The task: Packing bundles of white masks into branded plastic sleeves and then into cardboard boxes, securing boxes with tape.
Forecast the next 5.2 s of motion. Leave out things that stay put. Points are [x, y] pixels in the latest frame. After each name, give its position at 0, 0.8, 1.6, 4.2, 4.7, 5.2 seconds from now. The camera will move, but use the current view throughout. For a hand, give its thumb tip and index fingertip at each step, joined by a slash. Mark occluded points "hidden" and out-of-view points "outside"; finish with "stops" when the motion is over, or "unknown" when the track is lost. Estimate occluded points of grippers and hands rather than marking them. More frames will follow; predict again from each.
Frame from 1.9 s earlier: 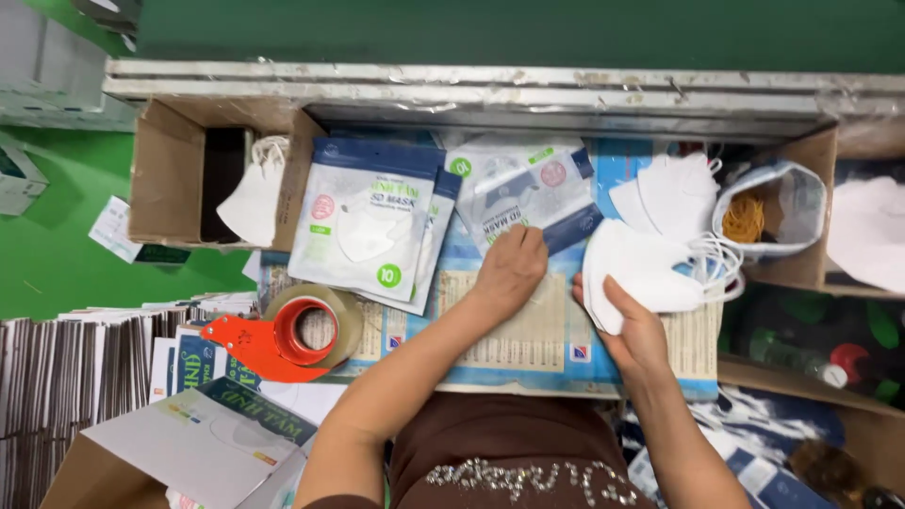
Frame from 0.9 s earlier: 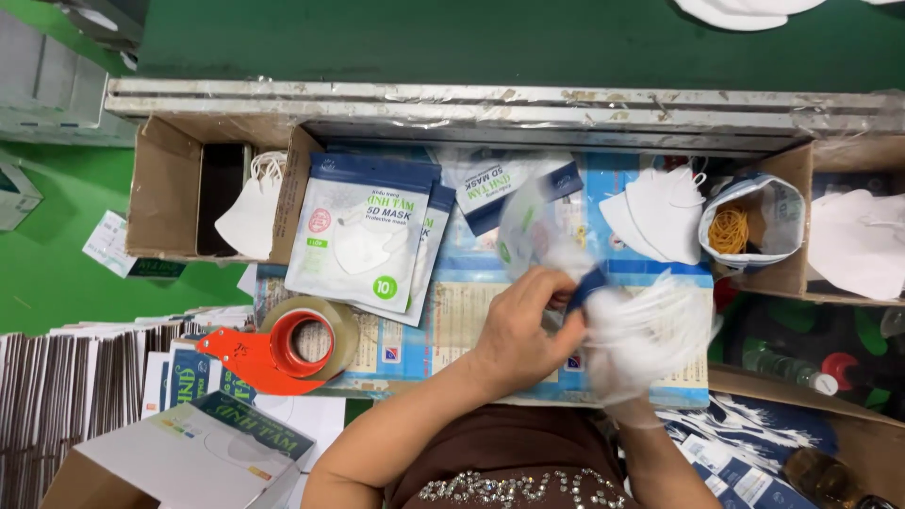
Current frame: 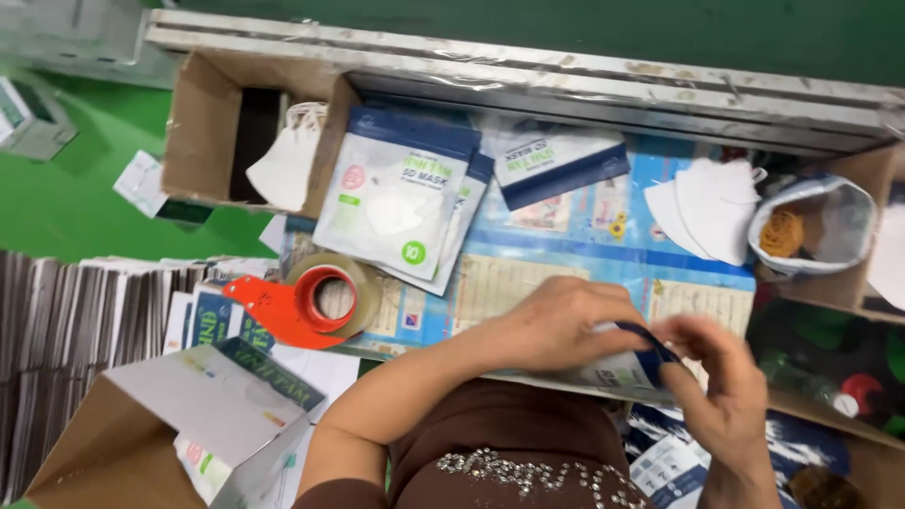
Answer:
branded plastic mask sleeve: [619, 361] [530, 311] [420, 193] [204, 427] hidden hidden
stack of filled mask sleeves: [402, 195] [402, 195] [415, 209] [214, 432] hidden hidden
left hand: [640, 351]/[638, 331] [511, 283]/[494, 234] [378, 173]/[362, 153] [202, 422]/[213, 418] [306, 366]/[300, 348] [426, 319]/[403, 277]
right hand: [659, 357]/[667, 328] [606, 311]/[595, 318] [407, 192]/[448, 147] unknown

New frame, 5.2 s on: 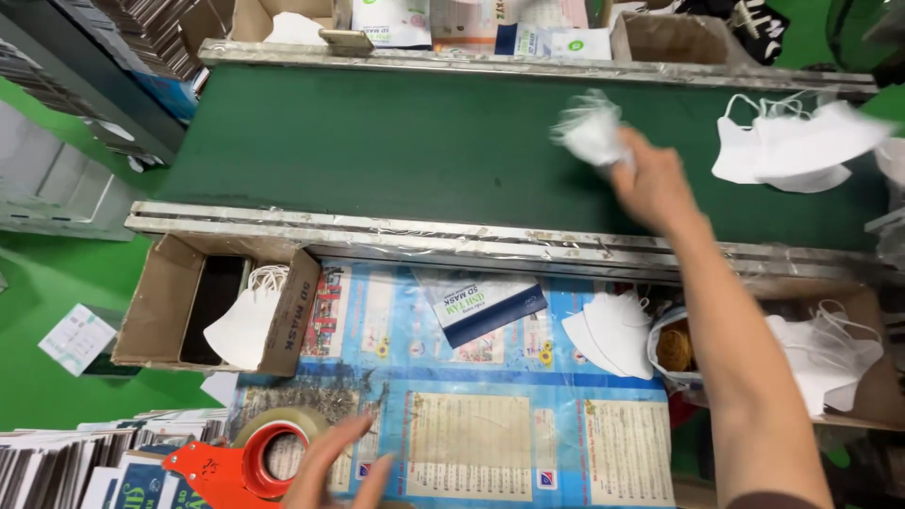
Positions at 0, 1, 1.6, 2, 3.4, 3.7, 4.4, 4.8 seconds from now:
bundle of white masks: [594, 131] [488, 401] [530, 437] [602, 430] hidden [608, 414] [573, 368] [571, 401]
branded plastic mask sleeve: hidden hidden hidden hidden [478, 319] [487, 340] [461, 352] [482, 353]
left hand: [377, 461]/[354, 417] [495, 449]/[493, 402] [500, 450]/[509, 440] [426, 380]/[488, 422] [497, 386]/[497, 354] [505, 403]/[502, 385] [517, 387]/[515, 382] [520, 391]/[519, 381]
right hand: [619, 174]/[620, 140] [510, 443]/[522, 387] [524, 445]/[522, 403] [536, 494]/[535, 459] unknown

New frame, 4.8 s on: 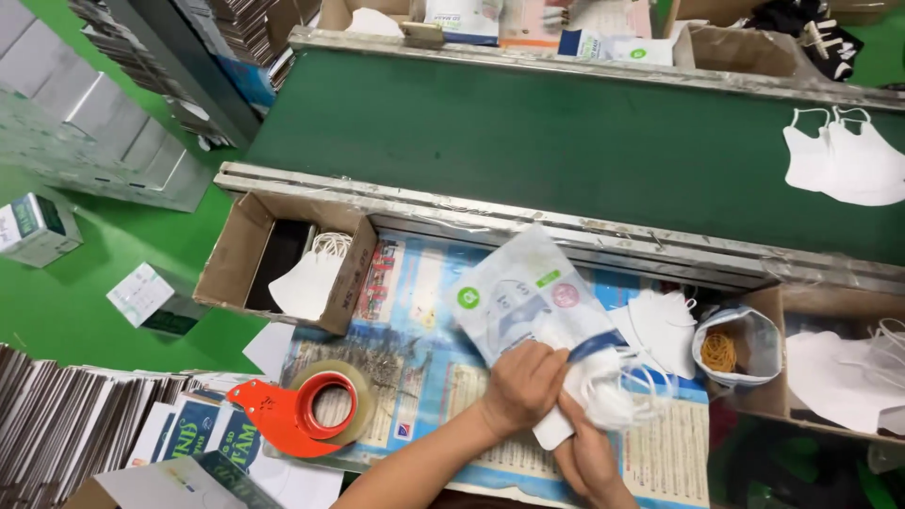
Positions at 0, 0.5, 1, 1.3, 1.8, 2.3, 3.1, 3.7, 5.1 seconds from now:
bundle of white masks: [605, 385] [596, 423] hidden hidden hidden hidden hidden hidden hidden
branded plastic mask sleeve: [537, 308] [545, 379] [612, 466] [602, 474] [581, 458] [559, 439] [429, 326] [406, 306] [406, 306]
bundle of white masks: hidden hidden hidden hidden hidden hidden hidden [800, 148] [558, 380]
left hand: [561, 361]/[561, 350] [586, 444]/[583, 410] [596, 471]/[590, 433] [595, 484]/[563, 471] [581, 451]/[575, 443] [559, 430]/[547, 414] [441, 306]/[398, 272] [542, 399]/[529, 324] [546, 393]/[545, 372]
right hand: [568, 396]/[559, 371] [578, 435]/[576, 384] [624, 483]/[652, 448] [601, 471]/[625, 407] [574, 457]/[577, 446] [581, 465]/[587, 468] [563, 431]/[552, 433] [567, 331]/[581, 301] [562, 424]/[560, 379]

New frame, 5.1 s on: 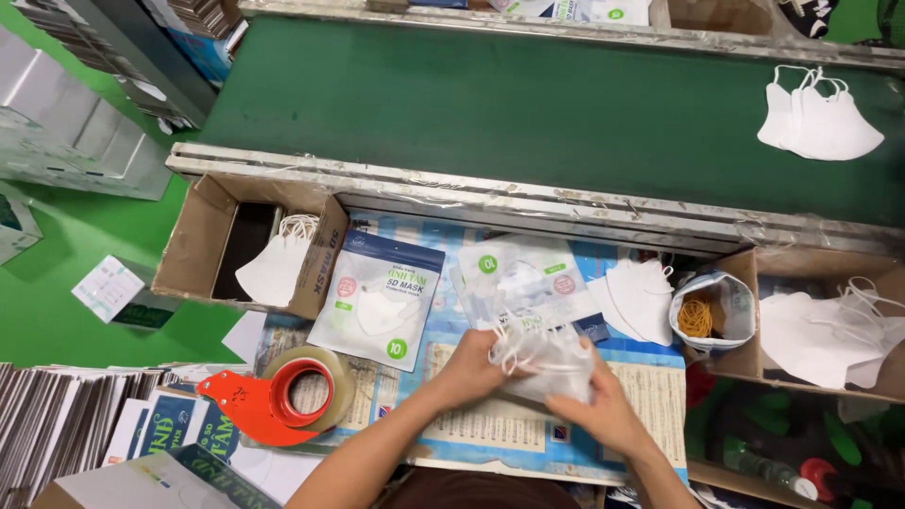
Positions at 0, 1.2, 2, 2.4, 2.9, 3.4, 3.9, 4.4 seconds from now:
bundle of white masks: [544, 362] [540, 445] [645, 362] [622, 323] [614, 347] hidden hidden hidden
branded plastic mask sleeve: [523, 280] [523, 280] [541, 282] [536, 270] [530, 290] [544, 385] [567, 439] [567, 425]
left hand: [534, 370]/[533, 348] [526, 452]/[537, 421] [549, 343]/[549, 337] [542, 328]/[543, 320] [554, 364]/[548, 349] [589, 444]/[588, 407] [584, 436]/[590, 418] [558, 387]/[550, 378]
right hand: [551, 400]/[548, 355] [545, 437]/[547, 400] [601, 376]/[598, 359] [578, 351]/[573, 334] [573, 362]/[568, 347] [576, 411]/[578, 392] [615, 433]/[627, 393] [604, 447]/[608, 428]

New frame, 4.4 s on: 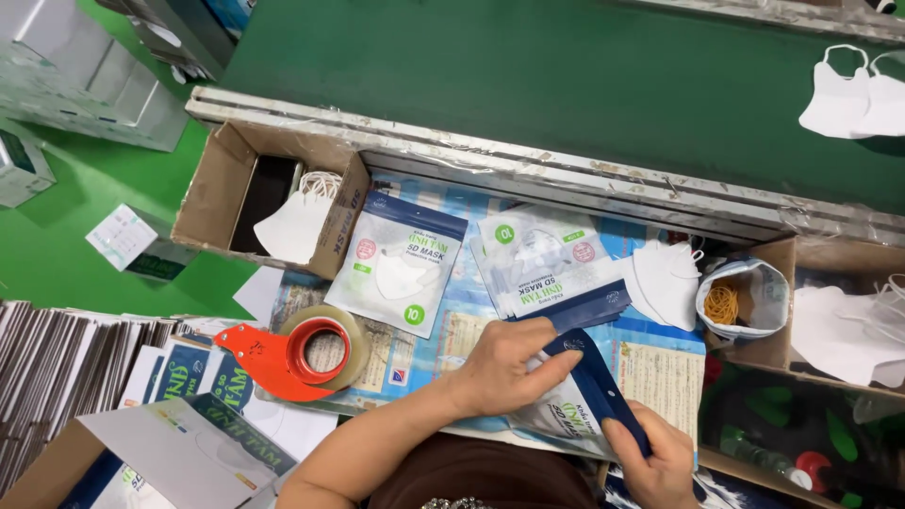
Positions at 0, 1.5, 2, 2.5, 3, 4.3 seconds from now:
red tape dispenser: [296, 356] [296, 356] [296, 356] [296, 356] [296, 356] [235, 442]
white branded cardboard box: [156, 455] [156, 455] outside outside outside outside
branded plastic mask sleeve: [577, 400] outside outside hidden hidden hidden
left hand: [574, 361]/[565, 352] [142, 421]/[90, 368] outside outside outside outside/[129, 489]
right hand: [610, 423]/[615, 406] [426, 435]/[421, 417] outside [266, 446]/[253, 436] outside [269, 437]/[249, 405]

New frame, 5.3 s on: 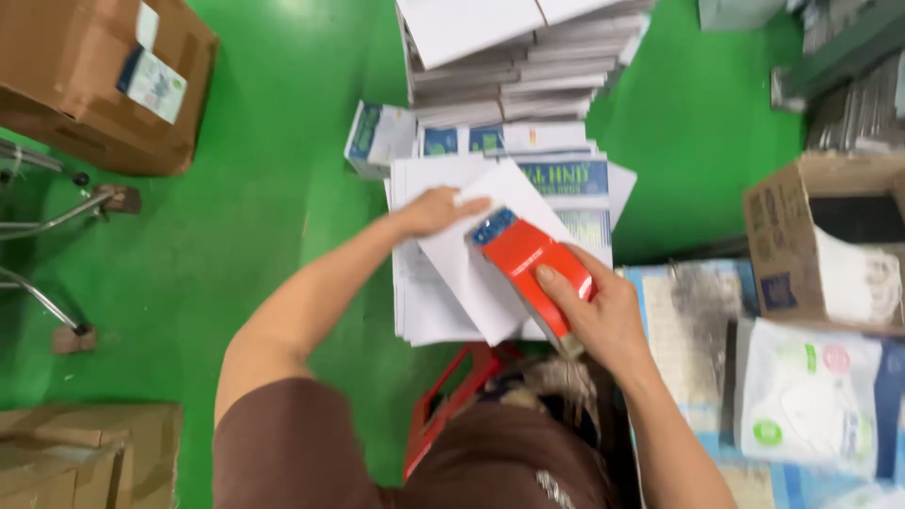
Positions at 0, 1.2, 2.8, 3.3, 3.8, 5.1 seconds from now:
red tape dispenser: [534, 273] [708, 338] hidden hidden hidden [710, 370]
white branded cardboard box: [488, 254] hidden hidden hidden hidden outside
left hand: [484, 208]/[476, 193] outside unknown
right hand: [543, 276]/[558, 249] [639, 367]/[693, 343] outside outside outside outside

